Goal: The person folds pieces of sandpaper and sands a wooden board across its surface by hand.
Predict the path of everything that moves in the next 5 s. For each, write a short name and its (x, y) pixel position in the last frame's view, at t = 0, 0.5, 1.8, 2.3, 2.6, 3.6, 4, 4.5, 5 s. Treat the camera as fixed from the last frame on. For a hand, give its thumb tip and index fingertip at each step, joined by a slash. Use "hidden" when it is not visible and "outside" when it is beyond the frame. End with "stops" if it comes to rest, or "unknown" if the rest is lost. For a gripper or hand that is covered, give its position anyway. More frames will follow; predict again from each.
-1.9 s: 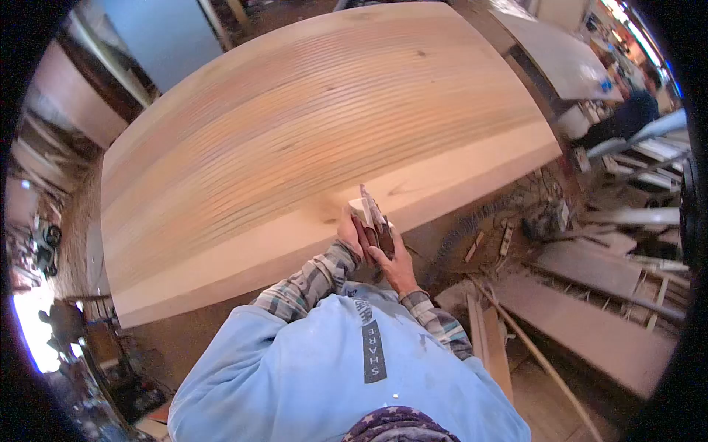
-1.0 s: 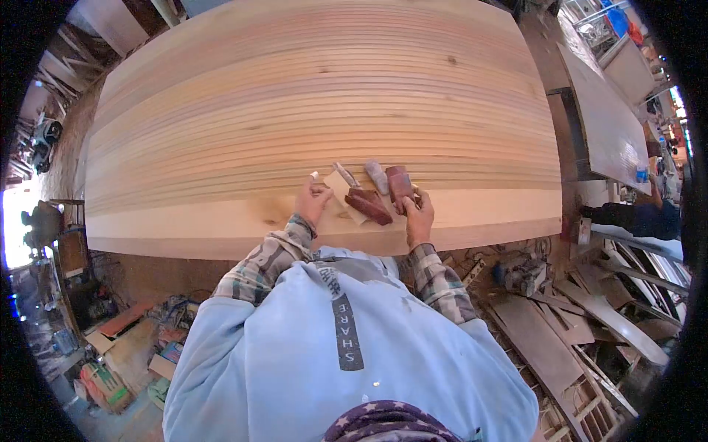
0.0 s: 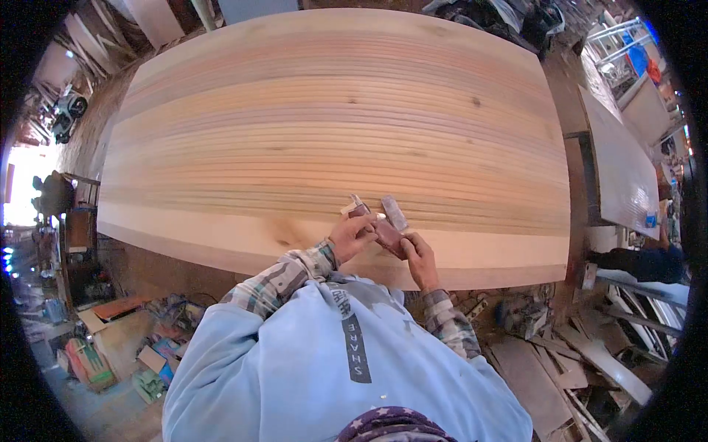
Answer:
folded dark red sandpaper: (391, 238) (387, 233) (370, 239) (334, 219) (248, 198) (260, 127) (194, 137) (240, 137) (294, 133)
narrow folded red-brown sandpaper: (361, 212) (404, 203) stops
left hand: (375, 237)/(380, 217) (372, 236)/(375, 217) (357, 221)/(356, 202) (327, 214)/(327, 200) (247, 203)/(247, 183) (153, 170)/(144, 167) stops
right hand: (405, 240)/(401, 241) (398, 233)/(398, 228) (373, 229)/(373, 220) (336, 205)/(339, 197) (245, 190)/(247, 192) (260, 131)/(258, 125) (200, 136)/(200, 136) (238, 140)/(241, 137) (289, 138)/(291, 132)

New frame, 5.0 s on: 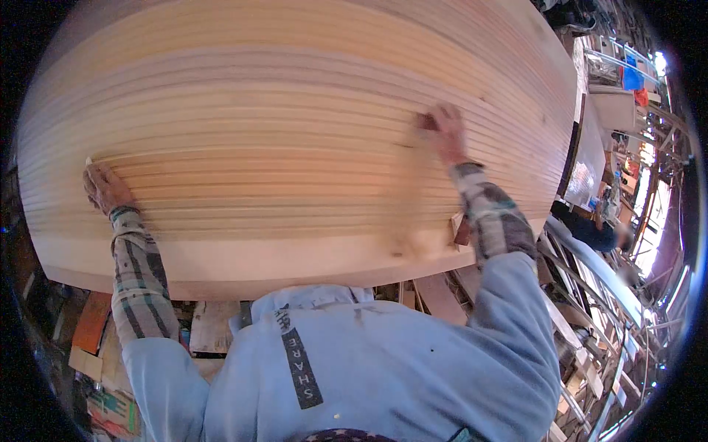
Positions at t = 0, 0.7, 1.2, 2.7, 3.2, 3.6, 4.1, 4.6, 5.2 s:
folded dark red sandpaper: (427, 122) (348, 109) (409, 113) (126, 106) (113, 106) (200, 101) (125, 112) (87, 125) (91, 120)
left hand: (103, 165)/(89, 161) (102, 164)/(88, 159) (103, 164)/(87, 160) (106, 165)/(88, 162) (112, 165)/(91, 161) (47, 180)/(35, 183) (51, 174)/(41, 171) stops
right hand: (416, 125)/(420, 117) (347, 121)/(349, 111) (402, 113)/(409, 109) (127, 112)/(131, 95) (110, 114)/(115, 103) (196, 106)/(197, 94) (123, 119)/(124, 111) (89, 129)/(90, 123) (92, 122)/(92, 115)

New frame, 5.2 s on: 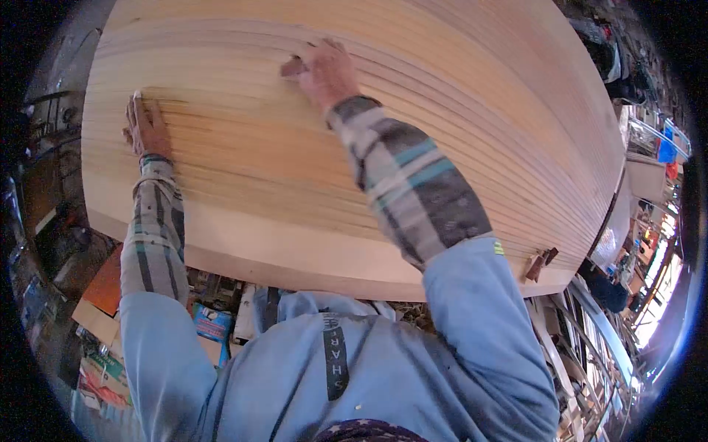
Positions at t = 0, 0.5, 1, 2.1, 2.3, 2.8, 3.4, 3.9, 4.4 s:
folded dark red sandpaper: (292, 69) (307, 71) (328, 74) (239, 80) (383, 120) (281, 95) (240, 88) (298, 101) (459, 156)
left hand: (155, 103)/(137, 93) (160, 104)/(140, 93) (161, 104)/(139, 95) (161, 101)/(141, 91) (161, 102)/(141, 92) (159, 103)/(139, 93) (162, 100)/(142, 90) (158, 105)/(141, 93) (210, 109)/(185, 96)
right hand: (295, 71)/(292, 63) (299, 79)/(305, 70) (316, 69)/(316, 63) (238, 94)/(235, 84) (382, 123)/(386, 115) (283, 97)/(280, 88) (233, 101)/(232, 89) (307, 109)/(304, 108) (459, 159)/(459, 153)

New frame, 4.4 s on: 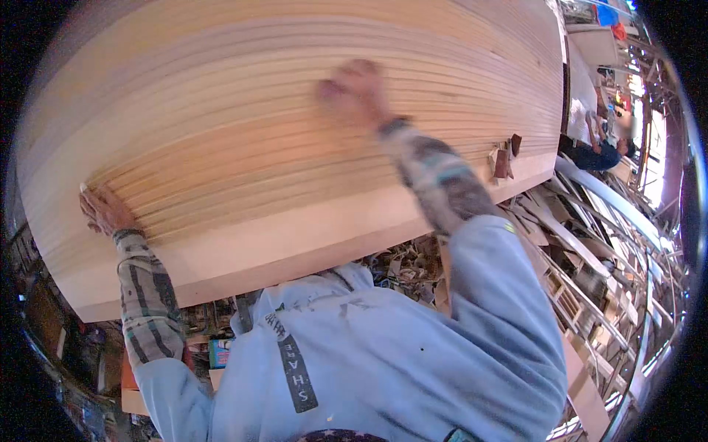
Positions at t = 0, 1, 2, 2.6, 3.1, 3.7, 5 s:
folded dark red sandpaper: (329, 91) (469, 152) stops
flat reddish sandpaper piece: (501, 164) (507, 166) (444, 177) (410, 201) (388, 202) stops
maroon sandpaper piece: hidden hidden (511, 169) (511, 169) (503, 166) (410, 212) (397, 189)
left hand: (104, 183)/(83, 186) (95, 193)/(77, 191) (425, 191)/(426, 174) (406, 203)/(405, 186) (380, 204)/(373, 177) (408, 198)/(408, 175) (379, 192)/(375, 182)
right hand: (328, 94)/(324, 87) (520, 152)/(526, 150) (481, 172)/(478, 159) (478, 181)/(481, 173) (500, 179)/(507, 176) (497, 169)/(506, 167) (413, 188)/(411, 162)

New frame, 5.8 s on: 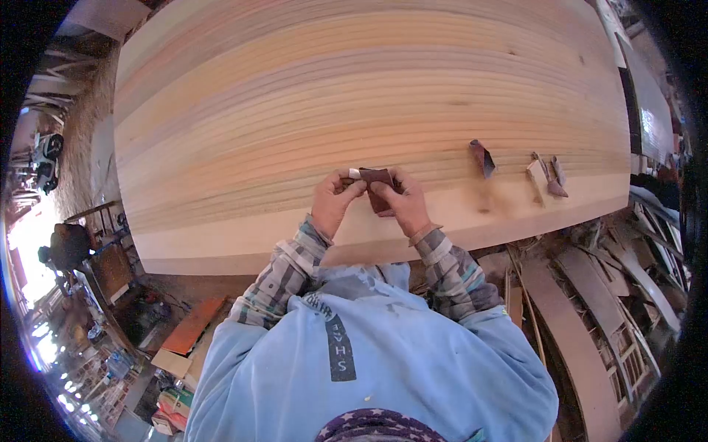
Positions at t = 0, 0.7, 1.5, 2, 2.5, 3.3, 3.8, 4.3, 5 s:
maroon sandpaper piece: (377, 187) (365, 135) (274, 91) (241, 100) (329, 78) (200, 116) (189, 118) (122, 158) (122, 162)
left hand: (363, 183)/(363, 176) (326, 164)/(312, 145) (229, 157)/(213, 145) (230, 155)/(215, 144) (177, 181)/(165, 186) (179, 179)/(164, 181) (153, 240)/(141, 241) (145, 235)/(135, 236) unknown
right hand: (377, 187)/(376, 183) (356, 131)/(355, 132) (278, 94)/(273, 91) (244, 103)/(241, 99) (334, 81)/(325, 72) (202, 120)/(197, 116) (187, 119)/(184, 118) (122, 161)/(123, 156) (121, 164)/(121, 161)

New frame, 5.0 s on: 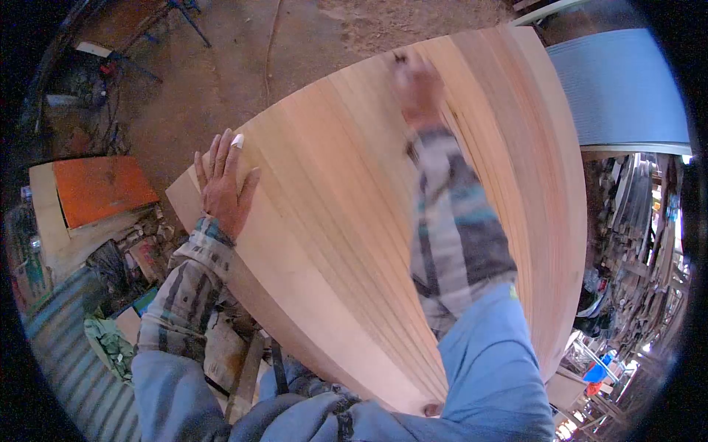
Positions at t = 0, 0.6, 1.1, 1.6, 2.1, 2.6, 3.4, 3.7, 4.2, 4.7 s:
maroon sandpaper piece: (400, 60) (412, 73) (497, 308) (466, 182) (461, 158) (475, 190) (498, 318) (501, 366) (501, 369) (492, 323)
right hand: (399, 63)/(403, 60) (416, 81)/(420, 77) (501, 308)/(503, 305) (466, 187)/(468, 179) (461, 164)/(463, 159) (475, 193)/(477, 188) (498, 321)/(501, 318) (503, 363)/(505, 359) (499, 367)/(501, 365) (493, 332)/(497, 329)

